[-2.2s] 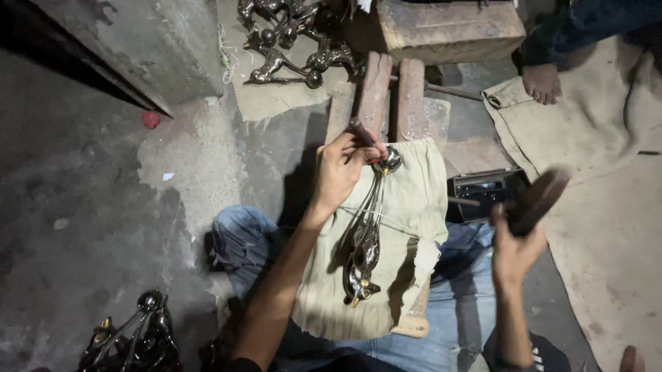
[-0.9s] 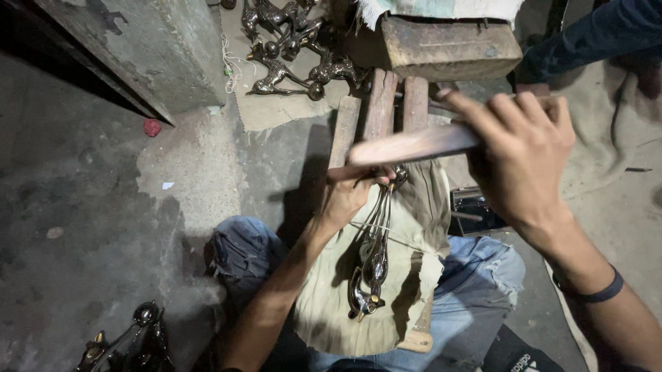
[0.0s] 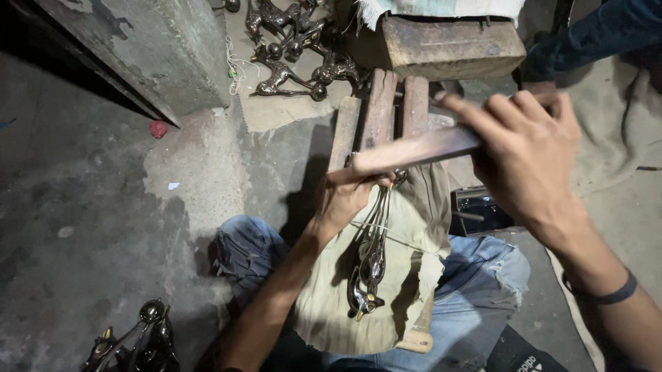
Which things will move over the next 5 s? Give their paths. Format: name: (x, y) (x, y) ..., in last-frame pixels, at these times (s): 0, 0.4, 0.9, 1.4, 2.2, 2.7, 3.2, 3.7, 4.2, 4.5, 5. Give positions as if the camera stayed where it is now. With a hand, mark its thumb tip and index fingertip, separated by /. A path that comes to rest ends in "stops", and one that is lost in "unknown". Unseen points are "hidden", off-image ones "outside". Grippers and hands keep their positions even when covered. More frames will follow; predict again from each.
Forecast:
shiny dark metal deer figurine: (373, 255) (373, 255) (368, 263) (391, 253) (413, 248) (368, 261) (373, 274) stops
metal chisel with red tip: (341, 174) (323, 176) (305, 254) (347, 290) (392, 308) (314, 299) (303, 230) (423, 166) (435, 179) (435, 179) (435, 187)
flat wooden mallet stick: (440, 145) (454, 186) (382, 247) (471, 242) (503, 238) (437, 271) (495, 269) (473, 248) (477, 216) (472, 210) (483, 221)
left hand: (376, 174)/(385, 168) (333, 182)/(335, 174) (320, 262)/(315, 254) (358, 304)/(357, 291) (406, 331)/(404, 307) (321, 313)/(321, 301) (324, 245)/(319, 229) (410, 181)/(428, 157) (412, 187)/(456, 167) (410, 184)/(451, 167) (409, 190)/(442, 179)
right hand: (476, 140)/(450, 103) (472, 211)/(458, 160) (367, 275)/(379, 248) (432, 262)/(442, 240) (461, 246)/(471, 237) (408, 290)/(419, 273) (461, 274)/(478, 264) (452, 256)/(462, 249) (460, 230)/(474, 219) (460, 223)/(494, 205) (453, 234)/(492, 207)

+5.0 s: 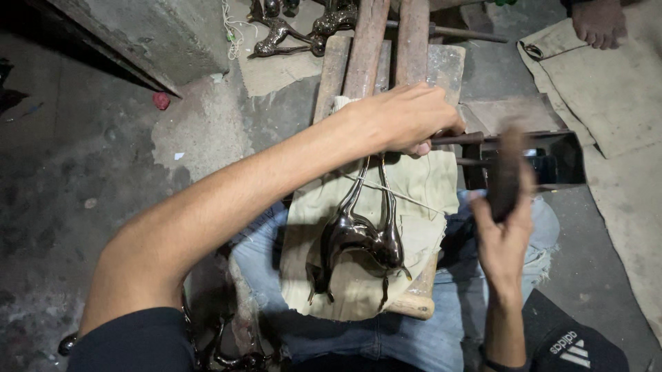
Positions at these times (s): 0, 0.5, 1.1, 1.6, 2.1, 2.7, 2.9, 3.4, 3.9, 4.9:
metal chisel with red tip: (447, 141) (443, 134) (446, 144) (455, 129) (447, 126) (455, 130) (455, 144) (464, 129) (465, 136) (428, 124)
flat wooden mallet stick: (506, 178) (512, 185) (496, 175) (555, 158) (525, 149) (586, 147) (578, 167) (563, 229) (546, 170) (499, 110)
left hand: (416, 146)/(456, 131) (420, 146)/(455, 122) (422, 148)/(458, 134) (423, 134)/(464, 114) (392, 138)/(448, 114) (412, 137)/(468, 113) (423, 141)/(475, 130) (437, 143)/(475, 113) (430, 146)/(475, 123) (398, 132)/(428, 109)
right hand: (470, 195)/(518, 160) (473, 204)/(507, 177) (480, 195)/(533, 160) (495, 182)/(545, 139) (511, 161)/(575, 109) (517, 170)/(578, 123) (504, 184)/(568, 137) (515, 230)/(547, 220) (508, 188)/(529, 176) (531, 139)/(552, 80)

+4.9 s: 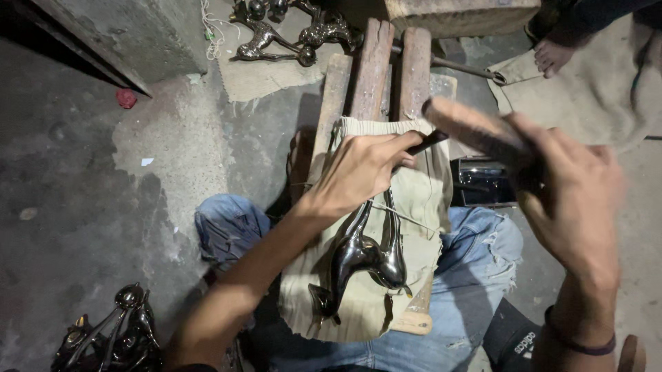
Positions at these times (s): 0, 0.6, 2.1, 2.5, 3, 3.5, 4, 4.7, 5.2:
metal chisel with red tip: (422, 145) (443, 148) (446, 146) (417, 133) (405, 148) (428, 148) (435, 163) (440, 159) (404, 130)
flat wooden mallet stick: (488, 137) (555, 147) (548, 145) (520, 95) (519, 94) (549, 135) (496, 188) (530, 181) (481, 101)
left hand: (391, 150)/(423, 131) (414, 153)/(446, 139) (417, 152)/(444, 140) (400, 143)/(416, 125) (389, 152)/(404, 136) (406, 154)/(431, 145) (409, 159)/(431, 161) (419, 161)/(443, 155) (391, 138)/(404, 132)
right hand: (516, 165)/(536, 115) (516, 187)/(538, 149) (502, 185)/(524, 158) (511, 138)/(525, 84) (515, 145)/(511, 99) (527, 181)/(533, 126) (501, 210)/(529, 175) (525, 187)/(548, 152) (513, 143)/(498, 76)

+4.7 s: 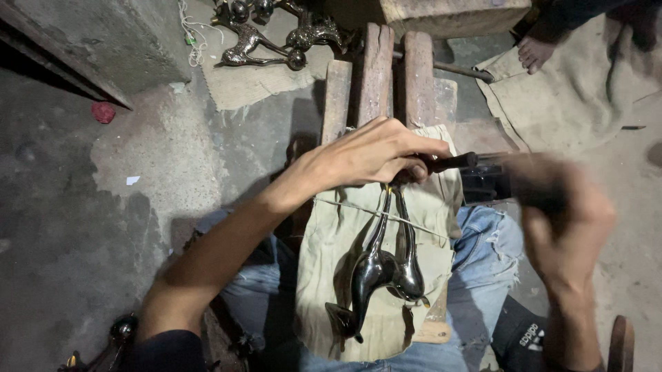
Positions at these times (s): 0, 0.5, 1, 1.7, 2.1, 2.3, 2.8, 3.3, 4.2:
metal chisel with red tip: (445, 164) (407, 136) (396, 132) (383, 149) (394, 154) (404, 159) (392, 143) (394, 143) (353, 154)
flat wooden mallet stick: (536, 184) (486, 106) (501, 53) (453, 108) (455, 110) (551, 97) (512, 130) (548, 87) (418, 119)
left hand: (423, 167)/(447, 161) (393, 146)/(407, 139) (392, 148)/(399, 138) (382, 160)/(391, 156) (385, 159)/(393, 157) (392, 161)/(401, 154) (388, 157)/(401, 143) (389, 152)/(403, 150) (355, 157)/(362, 156)
right hand: (531, 189)/(554, 155) (518, 147)/(503, 81) (515, 110)/(510, 46) (496, 116)/(471, 55) (496, 131)/(477, 84) (501, 150)/(500, 86) (511, 167)/(524, 100) (514, 130)/(526, 64) (470, 102)/(393, 71)

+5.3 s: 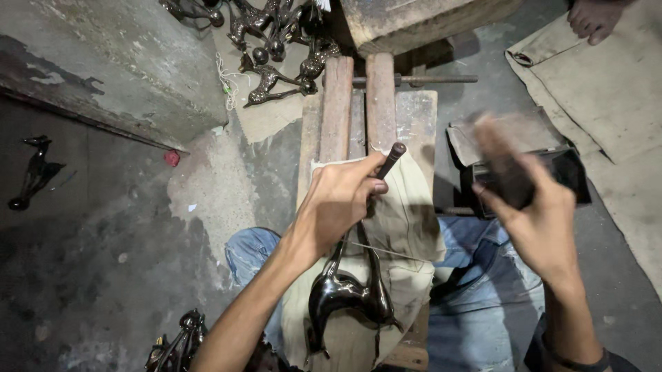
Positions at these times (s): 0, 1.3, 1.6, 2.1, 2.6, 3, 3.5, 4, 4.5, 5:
metal chisel with red tip: (386, 167) (390, 151) (392, 150) (409, 148) (404, 147) (395, 151) (392, 152) (366, 152) (388, 147) (401, 142)
flat wooden mallet stick: (504, 163) (468, 90) (449, 120) (535, 88) (513, 80) (474, 103) (477, 124) (449, 50) (449, 64) (502, 52)
left hand: (377, 179)/(389, 157) (382, 172)/(384, 150) (389, 169)/(390, 151) (398, 167)/(411, 142) (394, 166)/(403, 134) (383, 166)/(392, 146) (380, 168)/(389, 154) (371, 167)/(370, 156) (383, 164)/(385, 146) (394, 160)/(406, 139)
right hand: (477, 189)/(498, 158) (480, 145)/(456, 96) (477, 139)/(454, 89) (502, 141)/(523, 77) (483, 143)/(491, 83) (485, 137)/(497, 54) (510, 159)/(480, 89) (447, 98)/(448, 34) (471, 119)/(439, 73) (472, 124)/(478, 57)

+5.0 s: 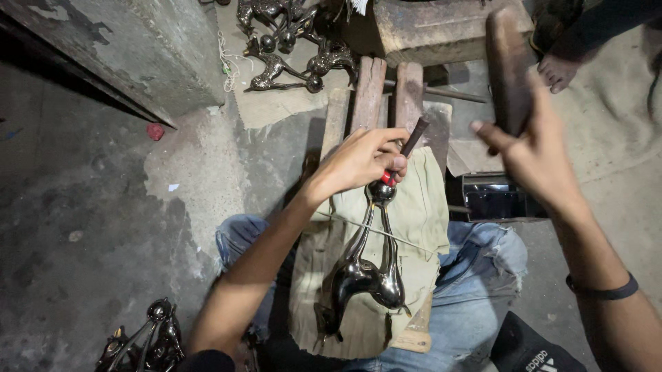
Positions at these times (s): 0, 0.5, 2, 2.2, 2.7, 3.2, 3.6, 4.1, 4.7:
metal chisel with red tip: (409, 145) (399, 145) (375, 147) (380, 146) (396, 142) (404, 145) (396, 144) (391, 145) (380, 157)
flat wooden mallet stick: (512, 77) (467, 110) (409, 104) (412, 108) (484, 91) (451, 115) (448, 52) (422, 110) (415, 65)
left hand: (401, 160)/(412, 143) (391, 159)/(400, 150) (382, 163)/(378, 161) (384, 161)/(385, 154) (398, 164)/(392, 136) (400, 164)/(405, 142) (388, 164)/(392, 141) (398, 163)/(391, 155) (384, 172)/(385, 166)
right hand: (477, 136)/(492, 79) (467, 139)/(466, 86) (424, 95)/(406, 67) (437, 113)/(425, 75) (474, 123)/(496, 104) (457, 123)/(464, 88) (452, 104)/(452, 52) (441, 112)/(433, 66) (441, 101)/(420, 55)

